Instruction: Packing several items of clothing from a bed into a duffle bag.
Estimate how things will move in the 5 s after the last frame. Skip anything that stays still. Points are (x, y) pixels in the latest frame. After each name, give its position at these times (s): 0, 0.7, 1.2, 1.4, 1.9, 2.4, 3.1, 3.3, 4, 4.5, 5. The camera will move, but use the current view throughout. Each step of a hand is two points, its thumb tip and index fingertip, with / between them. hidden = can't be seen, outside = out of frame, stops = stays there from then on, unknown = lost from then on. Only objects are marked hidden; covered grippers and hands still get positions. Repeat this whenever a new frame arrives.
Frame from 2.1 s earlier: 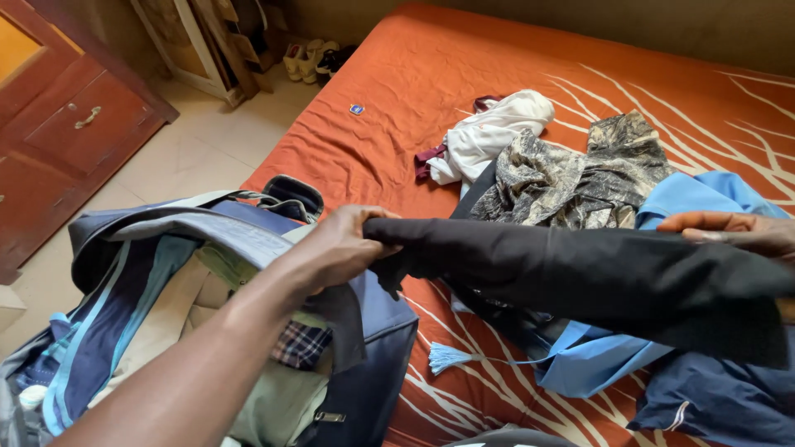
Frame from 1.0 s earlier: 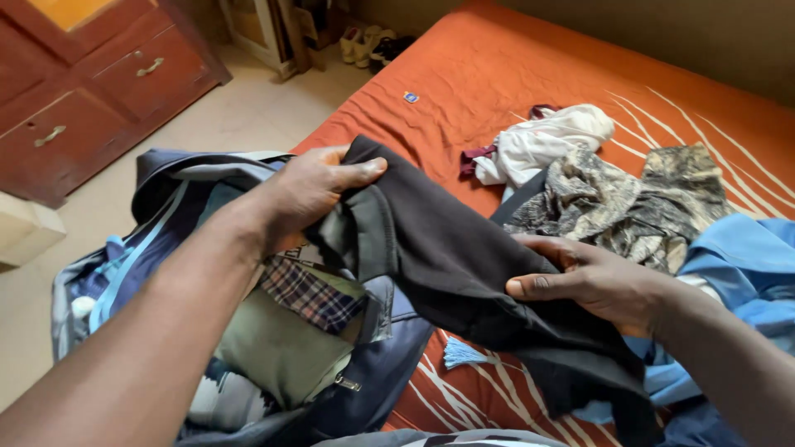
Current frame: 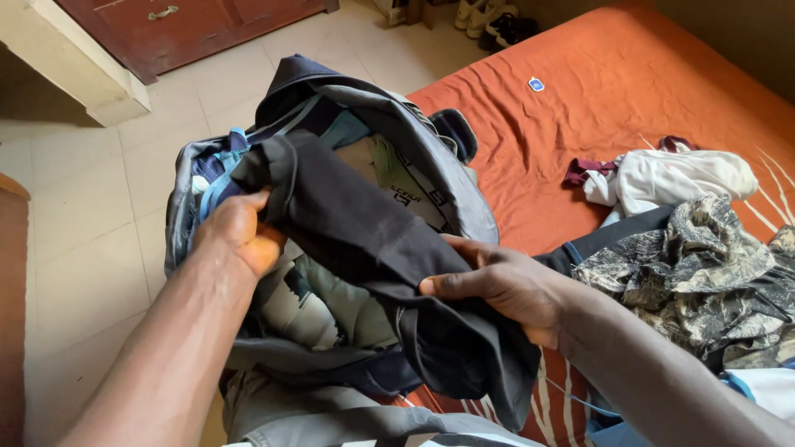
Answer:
black garment: (391, 255) (422, 190) (414, 186) (414, 178) (408, 180) (430, 184) (399, 169) (400, 174) (416, 181) stops
blue duffle bag: (329, 236) (329, 236) (329, 236) (329, 236) (332, 224) (334, 226) (326, 215) (322, 215) (363, 204) stops
left hand: (272, 183)/(283, 168) (371, 122)/(330, 122) (380, 135)/(308, 112) (438, 224)/(420, 157) (434, 256)/(445, 178) (464, 262)/(466, 193) (400, 206)/(412, 147) (401, 197)/(418, 133) (489, 341)/(456, 331) (630, 356)/(627, 323) (652, 316)/(633, 274)
right hand: (428, 279)/(410, 253) (451, 213)/(449, 205) (452, 220)/(464, 207) (454, 223)/(466, 203) (452, 244)/(470, 215) (499, 226)/(513, 228) (479, 242)/(469, 164) (480, 237)/(462, 171) (552, 335)/(556, 299) (637, 380)/(636, 360) outside

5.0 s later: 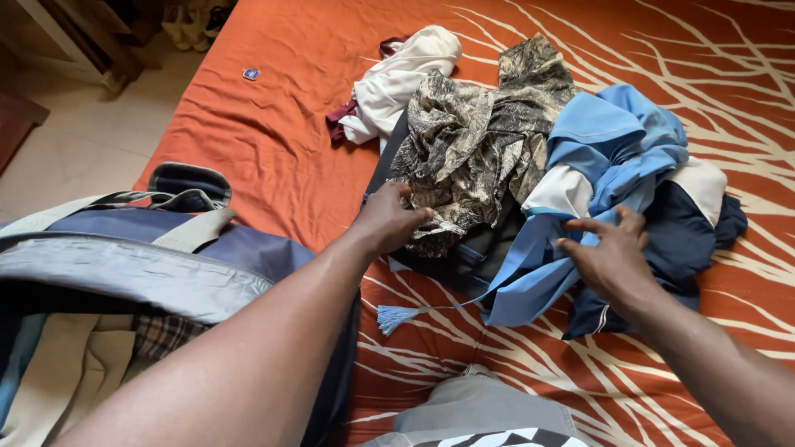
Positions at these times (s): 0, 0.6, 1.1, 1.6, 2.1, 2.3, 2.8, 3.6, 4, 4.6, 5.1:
navy shorts with white mesh lining: (677, 248) (677, 248) (677, 248) (652, 246) (651, 236) (547, 196) (359, 275) (338, 269) (381, 262) (376, 271) (370, 271)
light blue garment with white panel: (599, 180) (589, 198) (568, 227) stops
left hand: (430, 212)/(404, 187) (446, 278)/(435, 259) (491, 284)/(477, 261) (527, 310)/(514, 292) (560, 288)/(547, 265) (476, 181)/(479, 175) (270, 215)/(338, 199) (268, 182)/(330, 206) (324, 201)/(334, 206) (334, 226)/(341, 200) (387, 245)/(356, 193)
right hand: (556, 248)/(571, 231) (570, 227)/(565, 227) (650, 248)/(681, 243) (661, 262)/(666, 263) (651, 229)/(679, 211) (535, 210)/(530, 175) (380, 247)/(384, 238) (329, 311)/(306, 224) (379, 203)/(353, 225) (383, 210)/(382, 171) (369, 197)/(351, 215)

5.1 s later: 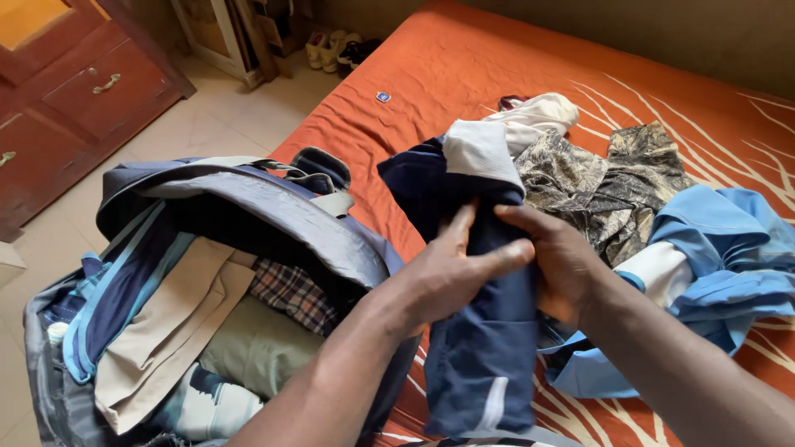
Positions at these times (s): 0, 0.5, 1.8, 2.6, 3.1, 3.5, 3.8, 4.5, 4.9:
navy shorts with white mesh lining: (484, 273) (501, 266) (263, 284) (237, 277) (238, 272) (247, 269) (258, 278) stops
light blue garment with white panel: (708, 267) (708, 267) (708, 267) (708, 267) (708, 267) (708, 267) (708, 267) (708, 267) (774, 255)
left hand: (525, 248)/(489, 205) (462, 178)/(486, 203) (188, 248)/(178, 277) (262, 263)/(209, 219) (268, 261)/(215, 222) (275, 272)/(215, 229) (311, 306)/(258, 265) (590, 362)/(591, 332) (611, 303)/(663, 287)
right hand: (503, 209)/(476, 222) (512, 187)/(474, 209) (326, 304)/(345, 287) (283, 370)/(249, 300) (285, 362)/(258, 297) (303, 374)/(269, 305) (372, 333)/(355, 312) (668, 302)/(673, 296) (645, 337)/(640, 314)

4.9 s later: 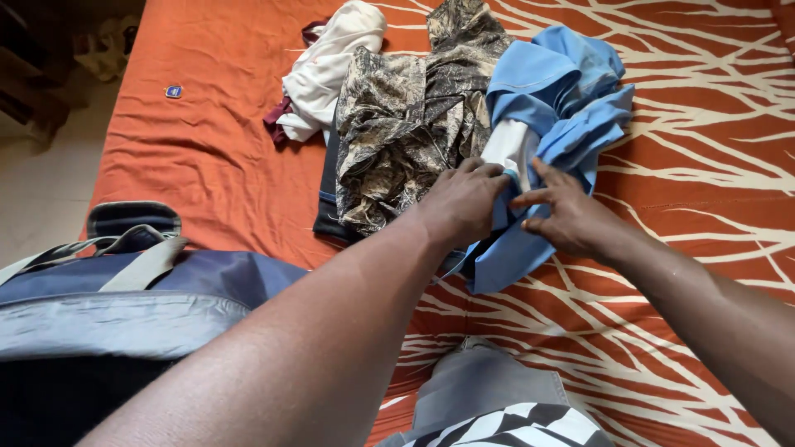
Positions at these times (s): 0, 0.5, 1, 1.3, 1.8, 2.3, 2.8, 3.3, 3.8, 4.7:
light blue garment with white panel: (547, 143) (559, 175) (557, 195) (575, 198) (543, 198) (369, 92) (375, 157) (394, 177) (380, 187) (373, 192)
left hand: (477, 221)/(514, 181) (457, 190)/(456, 178) (451, 217)/(447, 227) (492, 272)/(484, 263) (452, 244)/(468, 249) (284, 203)/(254, 164) (312, 230)/(342, 208) (382, 255)/(396, 240) (285, 249)/(327, 226) (339, 296)/(344, 261)
right hand: (525, 228)/(515, 207) (483, 207)/(464, 195) (543, 217)/(551, 230) (541, 241)/(530, 246) (518, 192)/(511, 185) (217, 79)/(206, 8) (331, 96)/(316, 121) (393, 189)/(365, 219) (347, 171)/(326, 209) (342, 160)/(323, 177)

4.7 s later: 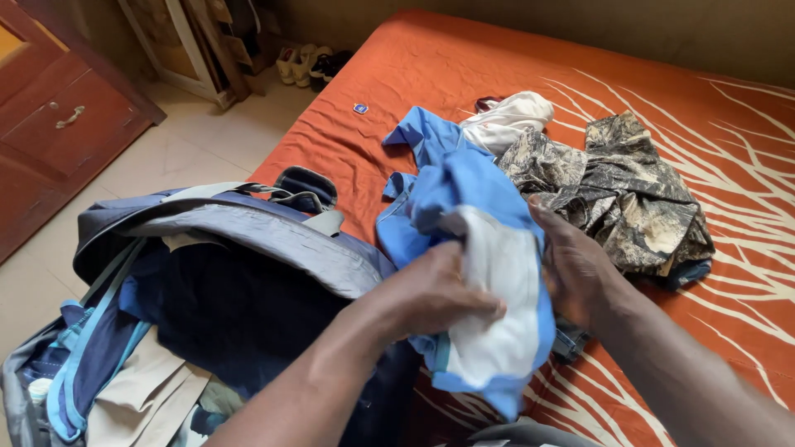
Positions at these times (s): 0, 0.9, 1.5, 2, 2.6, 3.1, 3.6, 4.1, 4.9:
light blue garment with white panel: (472, 242) (523, 223) (482, 232) (493, 358) outside outside outside outside outside
left hand: (503, 304)/(503, 280) (462, 211)/(473, 187) (433, 237)/(428, 216) outside/(397, 377) outside outside unknown
right hand: (531, 202)/(497, 209) (635, 117)/(596, 140) (529, 184)/(525, 183) (534, 294)/(511, 277) outside unknown

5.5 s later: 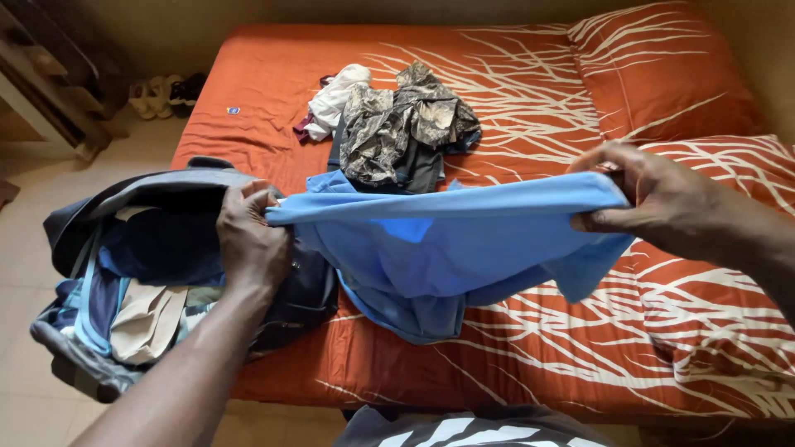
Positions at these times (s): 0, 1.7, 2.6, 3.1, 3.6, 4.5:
light blue garment with white panel: (435, 242) (383, 74) (438, 268) (428, 242) (414, 236) (425, 236)
left hand: (281, 206)/(277, 210) (322, 155)/(326, 152) (346, 314)/(333, 311) (344, 221)/(344, 235) (450, 280)/(447, 264) (429, 296)/(430, 245)
right hand: (582, 223)/(577, 195) (712, 50)/(690, 45) (583, 307)/(590, 315) (545, 218)/(526, 219) (465, 257)/(454, 239) (490, 291)/(452, 272)

